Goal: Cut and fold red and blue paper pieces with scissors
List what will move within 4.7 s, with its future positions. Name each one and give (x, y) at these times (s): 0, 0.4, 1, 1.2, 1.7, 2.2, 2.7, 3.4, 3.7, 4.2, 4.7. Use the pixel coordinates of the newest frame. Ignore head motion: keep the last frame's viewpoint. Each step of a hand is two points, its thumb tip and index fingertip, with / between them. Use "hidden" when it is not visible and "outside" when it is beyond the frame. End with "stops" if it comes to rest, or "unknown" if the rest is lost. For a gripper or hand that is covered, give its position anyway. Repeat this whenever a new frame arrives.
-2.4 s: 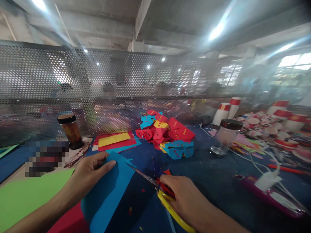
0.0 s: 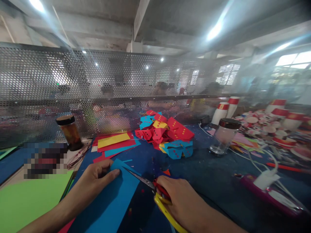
blue paper sheet: (111, 201) (111, 201) (110, 202) (110, 202) (110, 203) (110, 203) (110, 203) (110, 202) (110, 202) (113, 205) (113, 207)
left hand: (122, 168)/(121, 177) (123, 168)/(122, 176) (123, 169)/(121, 176) (123, 169)/(121, 177) (123, 169)/(122, 176) (123, 169)/(123, 174) (123, 169)/(123, 175) (123, 168)/(123, 175) (123, 170)/(122, 176) (126, 174)/(125, 181) (126, 175)/(124, 183)

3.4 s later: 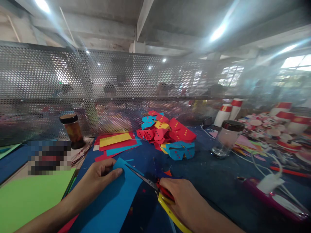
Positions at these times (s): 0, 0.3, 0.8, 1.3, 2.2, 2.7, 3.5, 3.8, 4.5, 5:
blue paper sheet: (112, 201) (112, 201) (115, 204) (115, 205) (116, 206) stops
left hand: (125, 167)/(125, 174) (125, 169)/(124, 176) (128, 173)/(127, 180) (128, 174)/(126, 182) (129, 175)/(127, 183) (129, 175)/(127, 184) (129, 176)/(126, 186) (130, 175)/(125, 186) (130, 175)/(125, 186) (130, 176)/(127, 185)

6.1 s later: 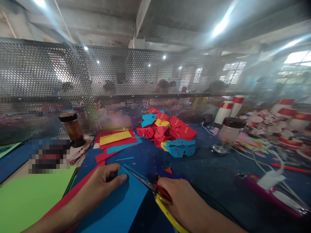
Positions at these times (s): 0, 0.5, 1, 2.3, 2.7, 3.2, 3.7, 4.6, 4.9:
red and yellow scissors: (156, 190) (156, 191) (157, 191) (159, 175) (158, 178) (156, 182) stops
blue paper sheet: (117, 204) (117, 204) (117, 205) (121, 152) stops
left hand: (129, 173)/(125, 184) (129, 173)/(122, 185) (129, 174)/(122, 185) (111, 130)/(109, 125) (126, 202)/(131, 197) (125, 201)/(128, 198) (124, 201)/(127, 203) (125, 198)/(127, 202) (126, 198)/(127, 202)
right hand: (160, 200)/(163, 199) (160, 199)/(164, 200) (161, 198)/(164, 200) (159, 185)/(167, 189) (158, 184)/(164, 189) (157, 188)/(163, 191) (156, 190)/(163, 193) stops

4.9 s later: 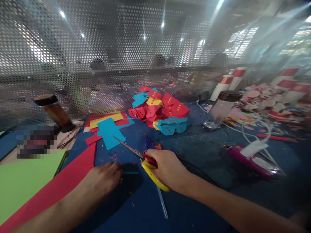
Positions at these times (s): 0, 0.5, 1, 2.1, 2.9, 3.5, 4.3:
red and yellow scissors: (144, 159) (144, 158) (147, 152) (145, 155) (147, 153) (145, 157) (147, 160)
thin blue paper strip: (130, 173) (130, 171) (127, 163) (130, 181) (136, 169) (136, 170) (125, 159)
left hand: (117, 172)/(119, 176) (117, 173)/(121, 174) (115, 173)/(122, 170) (117, 189)/(129, 185) (130, 176)/(133, 176) (136, 177)/(136, 172) (126, 160)/(124, 161)
right hand: (146, 164)/(152, 166) (146, 164)/(152, 166) (140, 161)/(151, 164) (137, 167)/(142, 166) (141, 162)/(145, 165) (138, 169)/(141, 167) (146, 167)/(148, 165)

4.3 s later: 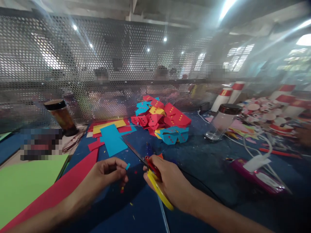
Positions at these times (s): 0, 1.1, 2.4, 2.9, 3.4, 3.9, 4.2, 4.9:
thin blue paper strip: (128, 167) (117, 154) (115, 155) stops
left hand: (129, 169)/(126, 170) (120, 156)/(119, 159) (120, 159)/(115, 164) (120, 159)/(115, 164) (120, 158)/(114, 164) (120, 156)/(116, 163) (120, 156)/(115, 163) (118, 157)/(116, 160)

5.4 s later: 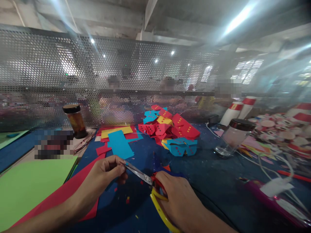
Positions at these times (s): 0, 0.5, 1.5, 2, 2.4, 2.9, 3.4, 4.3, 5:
right hand: (155, 192)/(158, 191) (156, 192)/(158, 191) (158, 189)/(161, 190) (158, 190)/(157, 185) (156, 190)/(157, 188) (159, 186)/(159, 187) (159, 185)/(159, 186) (161, 184)/(161, 187) (159, 186)/(159, 182)

